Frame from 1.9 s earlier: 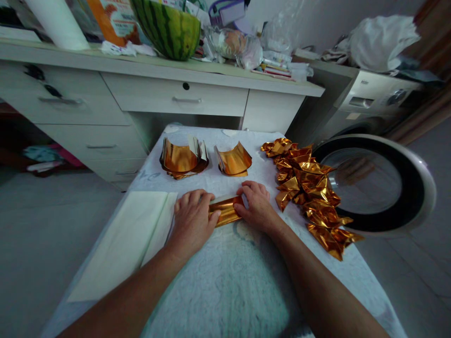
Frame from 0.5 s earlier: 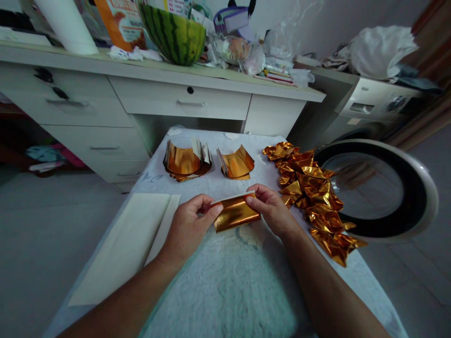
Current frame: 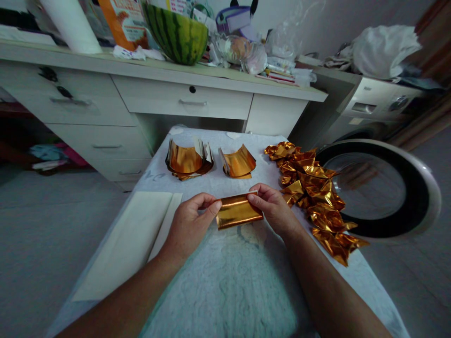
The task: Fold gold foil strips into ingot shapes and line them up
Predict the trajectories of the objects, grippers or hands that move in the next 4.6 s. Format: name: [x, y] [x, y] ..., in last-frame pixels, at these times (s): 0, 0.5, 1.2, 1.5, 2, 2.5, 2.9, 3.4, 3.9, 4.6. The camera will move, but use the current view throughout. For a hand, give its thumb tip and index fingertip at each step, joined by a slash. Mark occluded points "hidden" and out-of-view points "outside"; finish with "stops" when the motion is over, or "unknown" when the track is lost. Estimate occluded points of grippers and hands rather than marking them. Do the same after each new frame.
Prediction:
gold foil sheet with white backing: [238, 210] [238, 211] [238, 211] [238, 212] [232, 216] [231, 217] [229, 217] [228, 217] [226, 217] [225, 221]
left hand: [221, 202]/[221, 208] [221, 202]/[220, 208] [221, 202]/[219, 209] [219, 203]/[218, 210] [214, 209]/[213, 215] [214, 211]/[213, 216] [212, 211]/[212, 202] [216, 212]/[222, 216] [221, 221]/[221, 215] [220, 222]/[223, 220]
right hand: [247, 196]/[250, 198] [246, 197]/[251, 199] [246, 197]/[251, 199] [245, 197]/[250, 199] [241, 204]/[242, 194] [243, 203]/[242, 196] [243, 204]/[243, 198] [241, 204]/[236, 208] [230, 215]/[237, 206] [229, 216]/[224, 220]

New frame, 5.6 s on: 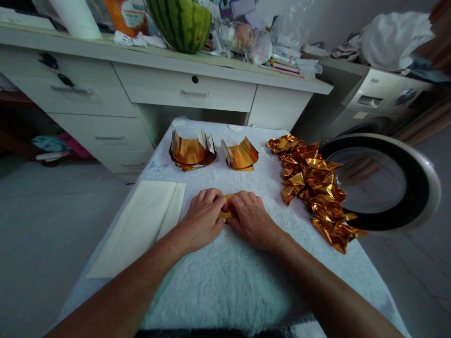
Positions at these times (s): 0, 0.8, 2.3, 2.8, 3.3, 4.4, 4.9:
gold foil sheet with white backing: [228, 207] [232, 208] [232, 208] [232, 203] [232, 198] [233, 202] [232, 203]
left hand: [222, 215]/[225, 213] [217, 223]/[226, 214] [228, 227]/[226, 216] [229, 215]/[229, 222] [223, 205]/[226, 211] [222, 214]/[223, 221] [222, 210]/[220, 218]
right hand: [228, 217]/[228, 210] [232, 218]/[235, 191] [237, 218]/[236, 217] [233, 219]/[232, 217] [247, 203]/[242, 204] [246, 211]/[243, 215] [246, 207]/[245, 212]

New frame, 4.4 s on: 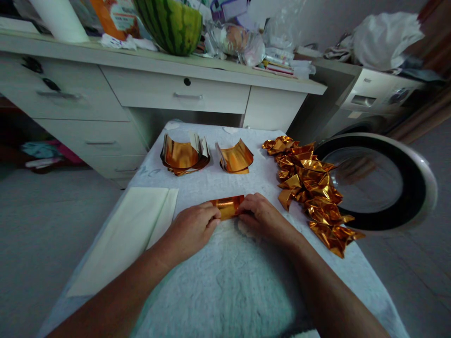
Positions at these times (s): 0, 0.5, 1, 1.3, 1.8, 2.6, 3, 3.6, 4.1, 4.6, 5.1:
gold foil sheet with white backing: [228, 207] [227, 207] [227, 208] [227, 207] [226, 208] [227, 208] [227, 208] [222, 209] [216, 210] stops
left hand: [216, 220]/[217, 227] [216, 216]/[215, 224] [213, 214]/[210, 223] [213, 214]/[209, 223] [212, 214]/[207, 221] [212, 213]/[207, 220] [211, 215]/[209, 214] [210, 214]/[212, 217] [200, 215]/[204, 219] [208, 214]/[208, 203] [208, 215]/[209, 209]
right hand: [241, 215]/[238, 220] [241, 211]/[240, 217] [240, 209]/[244, 214] [241, 207]/[245, 213] [240, 208]/[245, 214] [239, 207]/[245, 213] [240, 208]/[247, 214] [235, 215]/[229, 219] [219, 214]/[227, 211] [221, 214]/[227, 212] [218, 216]/[226, 211]

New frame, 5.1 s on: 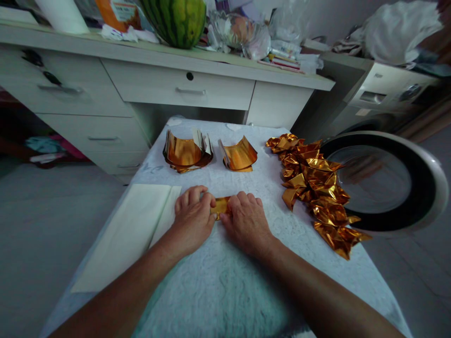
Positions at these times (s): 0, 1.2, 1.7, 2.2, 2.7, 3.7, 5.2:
gold foil sheet with white backing: [221, 207] [230, 206] [229, 205] [230, 206] [230, 205] [233, 199] [228, 200]
left hand: [211, 213]/[212, 207] [214, 212]/[220, 213] [216, 230]/[221, 227] [214, 235]/[219, 233] [216, 234]/[221, 225] [223, 205]/[222, 197] [231, 211]/[231, 198]
right hand: [221, 213]/[230, 209] [251, 208]/[251, 196] [237, 203]/[242, 190] [236, 208]/[248, 186] [258, 204]/[258, 186] [249, 204]/[252, 206] [236, 205]/[232, 200]

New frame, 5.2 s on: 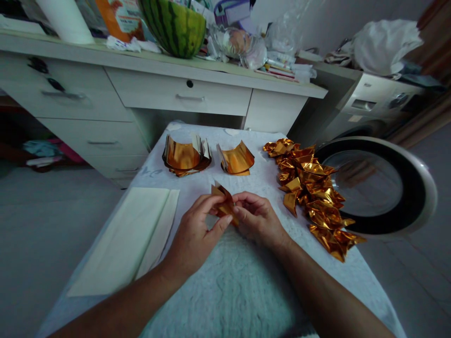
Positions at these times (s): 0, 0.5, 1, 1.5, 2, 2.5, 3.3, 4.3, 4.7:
gold foil sheet with white backing: [225, 203] [220, 198] [224, 206] [226, 218] [229, 214] [229, 218] [227, 210] stops
left hand: [228, 214]/[228, 202] [210, 196]/[212, 192] [215, 200]/[206, 187] [211, 215]/[216, 207] [226, 225]/[234, 217] [232, 245]/[232, 217] [220, 219]/[222, 222] [216, 215]/[217, 201] [215, 213]/[220, 192]
right hand: [233, 208]/[229, 203] [239, 202]/[242, 208] [240, 199]/[244, 201] [238, 209]/[237, 211] [249, 212]/[237, 211] [246, 229]/[238, 226] [236, 210]/[235, 215] [235, 211]/[239, 206] [238, 212]/[238, 211]

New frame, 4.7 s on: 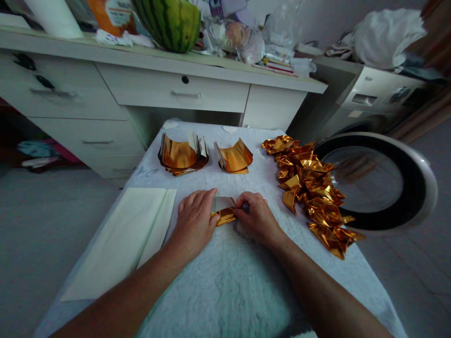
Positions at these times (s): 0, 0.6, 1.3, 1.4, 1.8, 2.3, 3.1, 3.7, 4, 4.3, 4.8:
left hand: [214, 212]/[218, 191] [221, 215]/[223, 215] [227, 217]/[230, 208] [228, 217]/[230, 207] [226, 215]/[229, 209] [226, 217]/[228, 211] [214, 216]/[218, 200] [228, 228]/[236, 224] [228, 226]/[237, 222] stops
right hand: [236, 210]/[236, 210] [237, 206]/[238, 206] [238, 203]/[241, 207] [237, 204]/[241, 207] [239, 203]/[242, 208] [239, 200]/[242, 207] [236, 205]/[238, 202] [237, 205]/[240, 200] [237, 205]/[240, 200] [238, 204]/[240, 200] [237, 205]/[238, 205]

